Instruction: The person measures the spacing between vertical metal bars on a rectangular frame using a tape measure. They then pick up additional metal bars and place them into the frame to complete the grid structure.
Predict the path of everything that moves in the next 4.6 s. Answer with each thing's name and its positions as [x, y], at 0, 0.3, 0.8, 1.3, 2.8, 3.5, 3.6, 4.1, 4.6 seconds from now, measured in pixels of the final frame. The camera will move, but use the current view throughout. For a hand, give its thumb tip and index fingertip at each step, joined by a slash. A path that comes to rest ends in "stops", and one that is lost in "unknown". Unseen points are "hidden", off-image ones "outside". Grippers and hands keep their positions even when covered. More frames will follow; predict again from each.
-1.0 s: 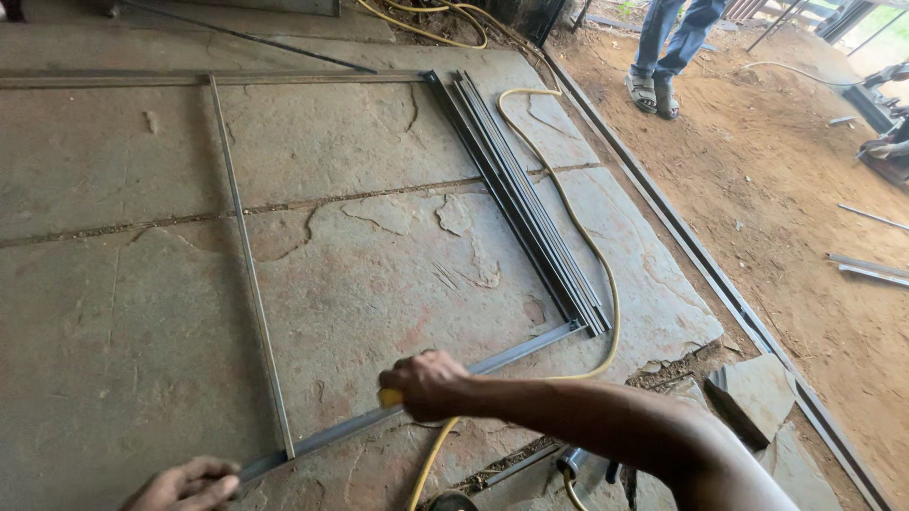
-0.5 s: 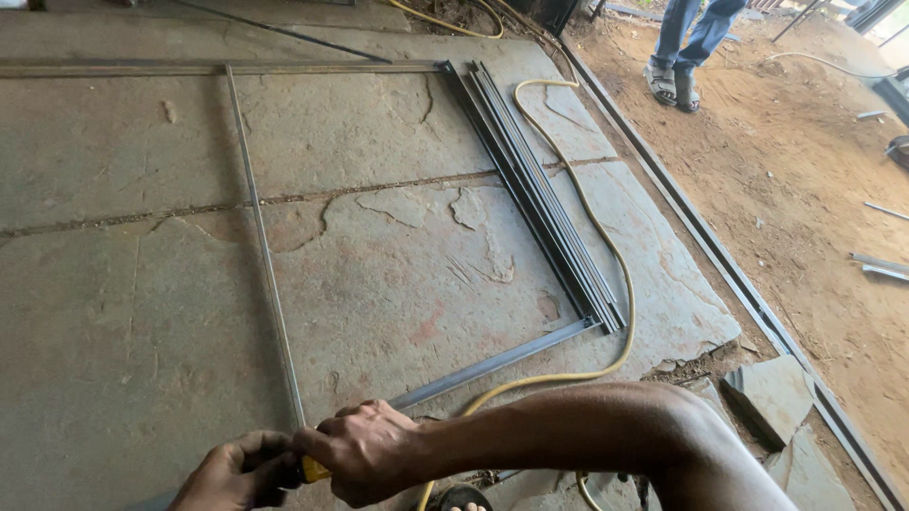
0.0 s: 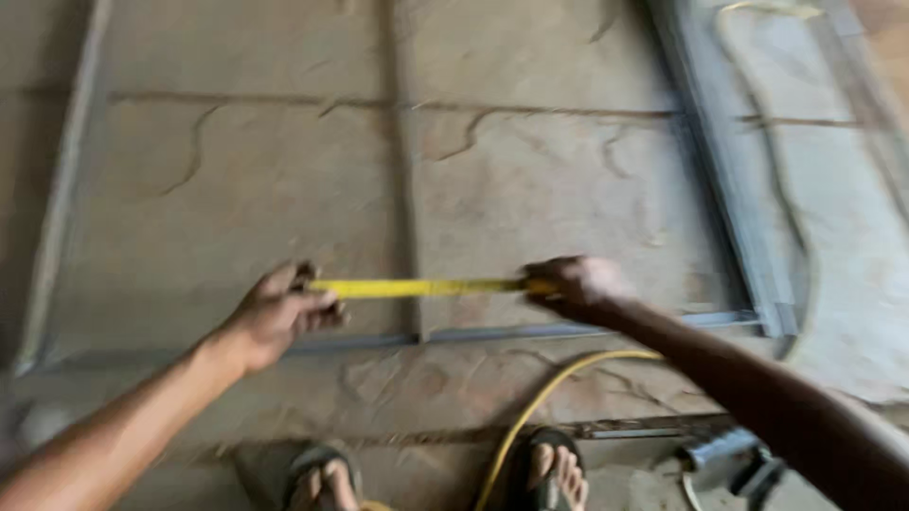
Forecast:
yellow tape measure: [440, 288] [471, 245] [363, 271] [375, 276] [408, 287] stops
thin metal bar: [409, 156] [409, 156] [409, 156] [409, 156] [432, 205] stops
left hand: [322, 295]/[316, 282] [215, 247]/[187, 221] [265, 272]/[275, 282] [298, 275]/[301, 287] [433, 253]/[411, 252] [440, 254]/[419, 251] stops
right hand: [526, 298]/[523, 269] [583, 253]/[586, 238] [574, 272]/[574, 269] [573, 285]/[574, 277] [535, 281]/[531, 275] [540, 278]/[534, 271] [539, 278]/[533, 271] [537, 277]/[534, 271] [528, 281]/[524, 274]

